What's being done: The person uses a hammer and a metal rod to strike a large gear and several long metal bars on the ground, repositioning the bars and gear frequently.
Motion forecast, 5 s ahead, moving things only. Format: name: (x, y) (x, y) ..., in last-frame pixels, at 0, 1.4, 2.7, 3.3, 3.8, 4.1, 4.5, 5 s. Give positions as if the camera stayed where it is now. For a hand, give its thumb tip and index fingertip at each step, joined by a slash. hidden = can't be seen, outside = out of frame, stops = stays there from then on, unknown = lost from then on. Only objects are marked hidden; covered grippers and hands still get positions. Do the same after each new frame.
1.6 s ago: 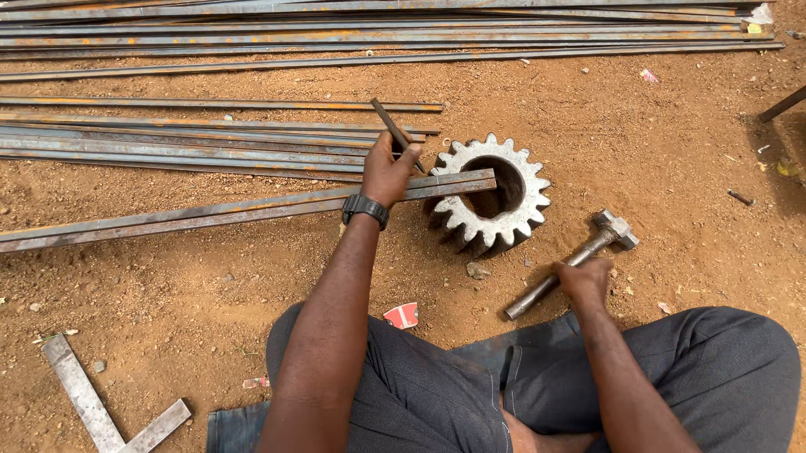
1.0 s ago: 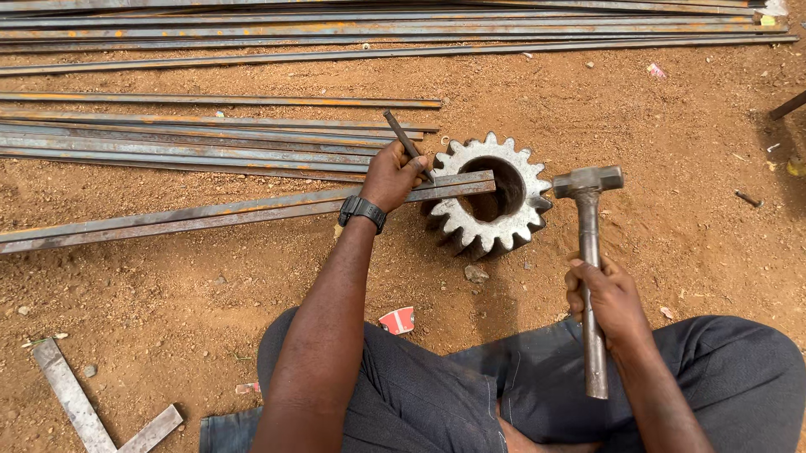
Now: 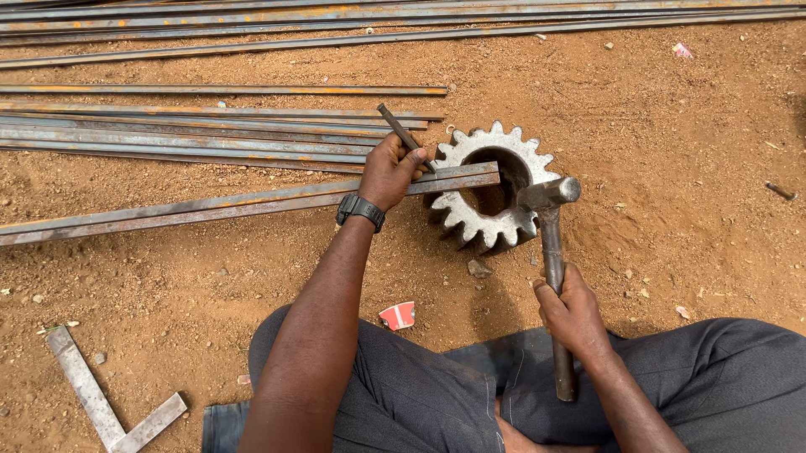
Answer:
steel hammer: (554, 258) (486, 168) (546, 277) (546, 278) (720, 292) (509, 206) (594, 280) (543, 318)
short dark metal chisel rod: (405, 137) (433, 155) (415, 143) (425, 148) (440, 168) (432, 165) (305, 104) (136, 266)
pair of long flat metal bars: (252, 204) (252, 204) (252, 204) (252, 204) (252, 204) (252, 204) (252, 204) (177, 230)
left hand: (421, 152)/(420, 151) (433, 162)/(430, 156) (429, 162)/(425, 160) (434, 164)/(428, 150) (438, 180)/(432, 170) (433, 175)/(428, 171) (332, 107)/(325, 95) (147, 236)/(166, 234)
right hand: (539, 284)/(547, 285) (503, 180)/(521, 185) (536, 289)/(546, 304) (536, 292)/(544, 307) (620, 287)/(618, 288) (515, 226)/(533, 236) (582, 278)/(581, 292) (471, 235)/(480, 190)

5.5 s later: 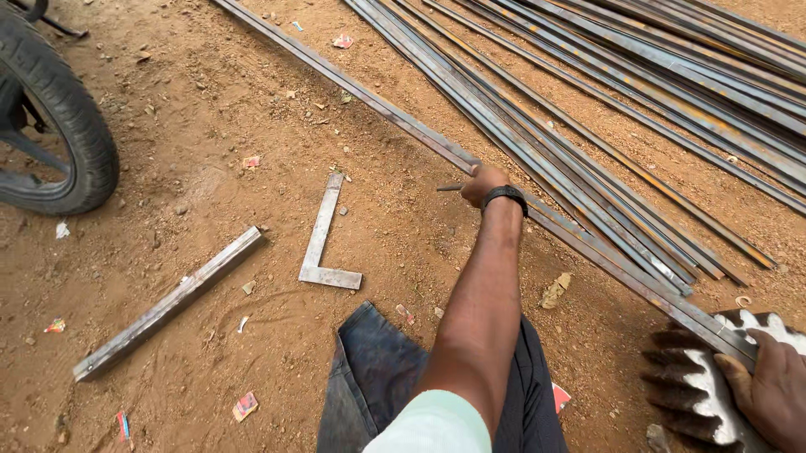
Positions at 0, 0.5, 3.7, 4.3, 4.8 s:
short dark metal chisel rod: (461, 187) (481, 170) hidden (729, 339) (742, 259)
pair of long flat metal bars: (472, 166) (507, 161) hidden hidden hidden
left hand: (469, 169)/(488, 176) (500, 154)/(523, 159) (577, 411)/(573, 422) (725, 346)/(739, 375) (777, 260)/(742, 275)
right hand: (716, 357)/(754, 336) (728, 379)/(783, 357) (607, 314)/(645, 300) outside outside

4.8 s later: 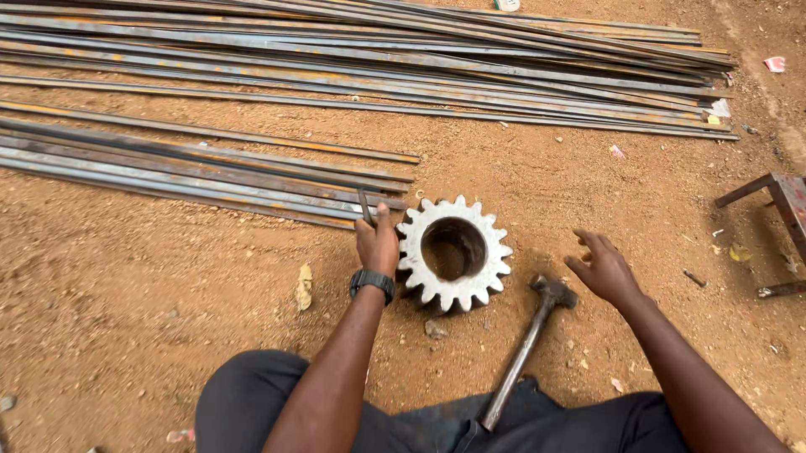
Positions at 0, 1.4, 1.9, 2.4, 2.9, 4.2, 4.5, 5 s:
short dark metal chisel rod: (368, 215) (387, 208) (392, 203) (391, 203) (456, 206) (366, 256) (355, 225) (377, 210)
pair of long rust-spotted flat metal bars: hidden (337, 114) (346, 116) (420, 152) (545, 211) (632, 230) (617, 223) (613, 231)
left hand: (383, 203)/(381, 224) (413, 204)/(388, 222) (417, 201)/(388, 218) (415, 198)/(391, 214) (455, 183)/(482, 204) (377, 234)/(378, 235) (384, 226)/(373, 232) (374, 239)/(365, 224)
right hand: (565, 260)/(578, 230) (474, 131)/(476, 117) (472, 137)/(476, 126) unknown

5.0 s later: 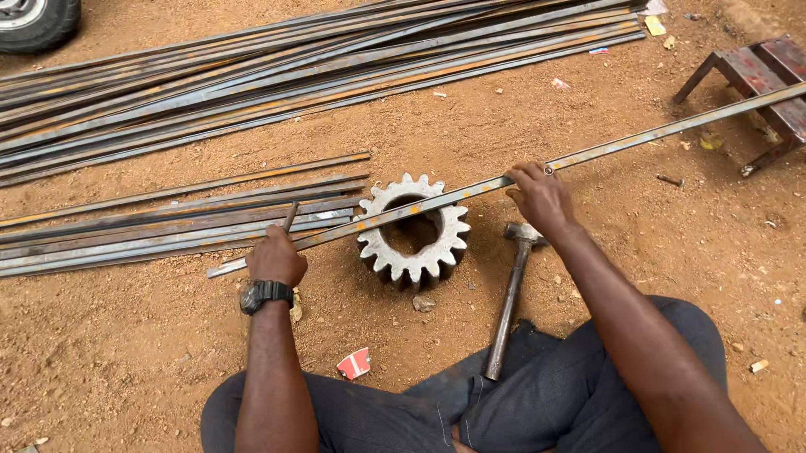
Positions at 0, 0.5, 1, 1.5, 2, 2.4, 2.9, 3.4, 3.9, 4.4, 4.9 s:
short dark metal chisel rod: (287, 224) (278, 232) (265, 209) (263, 226) (281, 223) (294, 232) (294, 230) (294, 237) (283, 231) (264, 235) (270, 246)
pair of long rust-spotted flat metal bars: (510, 180) (499, 188) (515, 173) (532, 165) (525, 171) (518, 171) (528, 168) (531, 170) (528, 171) (546, 167) (530, 172)
left hand: (292, 253)/(279, 241) (307, 247)/(284, 257) (297, 235)/(269, 237) (299, 242)/(283, 251) (311, 246)/(286, 248) (300, 236)/(285, 247) (304, 238)/(287, 245) (306, 240)/(289, 247) (306, 250)/(284, 255) (299, 258)/(280, 267) (305, 249)/(275, 264)
right hand: (511, 191)/(509, 176) (509, 189)/(507, 186) (503, 189)/(499, 183) (495, 182)/(494, 185) (491, 191)/(490, 187) (487, 194)/(489, 181) (488, 196)/(489, 167) (498, 207)/(511, 151) (499, 186)/(501, 175) (502, 174)/(496, 169) (484, 182)/(492, 181)

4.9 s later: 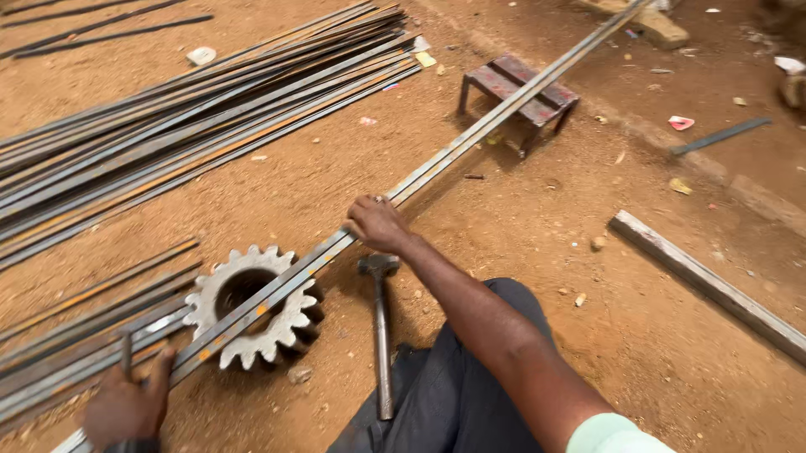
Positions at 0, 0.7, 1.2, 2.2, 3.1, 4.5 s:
steel hammer: (382, 330) (382, 330) (382, 330) (382, 330) (389, 322) (352, 349)
short dark metal chisel rod: (127, 362) outside (16, 420) (130, 337) (95, 316) (161, 308)
pair of long rust-spotted flat metal bars: (390, 201) (300, 272) (320, 253) (340, 232) (351, 229) (351, 229)
left hand: (174, 351)/(141, 380) (27, 442)/outside (63, 410)/(48, 427) (166, 346)/(158, 346) (141, 315)/(119, 306) (188, 308)/(173, 302)
right hand: (346, 224)/(356, 220) (353, 224)/(373, 215) (354, 215)/(373, 212) (330, 253)/(324, 231) (381, 301)/(400, 290) (345, 372)/(352, 338)

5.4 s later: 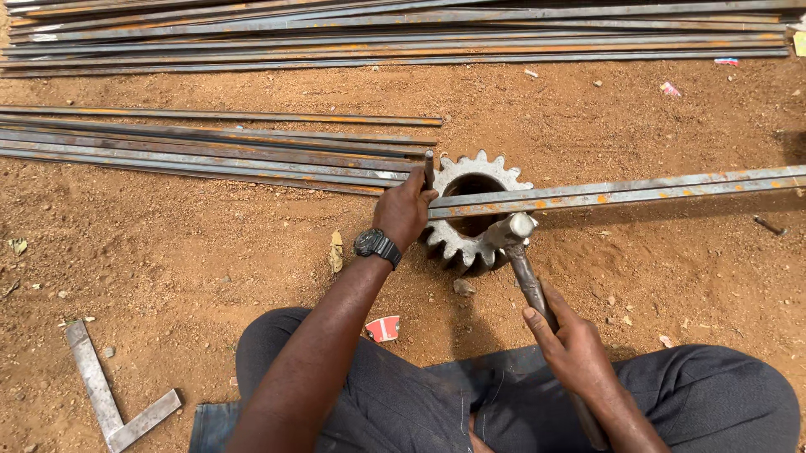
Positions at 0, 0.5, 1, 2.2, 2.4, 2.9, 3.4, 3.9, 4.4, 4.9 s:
steel hammer: (538, 302) (541, 130) (532, 307) (528, 306) (529, 306) (608, 247) (523, 259) (513, 315) (599, 322) (619, 315)
short dark metal chisel rod: (428, 175) (426, 183) (400, 167) (408, 177) (413, 178) (428, 195) (434, 192) (415, 163) (492, 192) (399, 189)
pair of long rust-spotted flat metal bars: (611, 193) (611, 193) (611, 193) (611, 193) (611, 193) (611, 193) (611, 193) (606, 193) (671, 191) (622, 190)
left hand: (434, 191)/(424, 180) (427, 199)/(420, 181) (416, 186)/(411, 172) (421, 200)/(418, 182) (423, 200)/(417, 186) (428, 209)/(426, 195) (429, 204)/(425, 197) (417, 198)/(409, 181) (478, 210)/(470, 197) (404, 222)/(388, 200)
right hand: (527, 312)/(544, 277) (506, 220)/(540, 130) (521, 313)/(529, 311) (516, 312)/(521, 317) (518, 314)/(523, 318) (575, 304)/(622, 226) (510, 260)/(522, 225) (509, 316)/(507, 321) (586, 309)/(592, 309) (609, 302)/(611, 298)

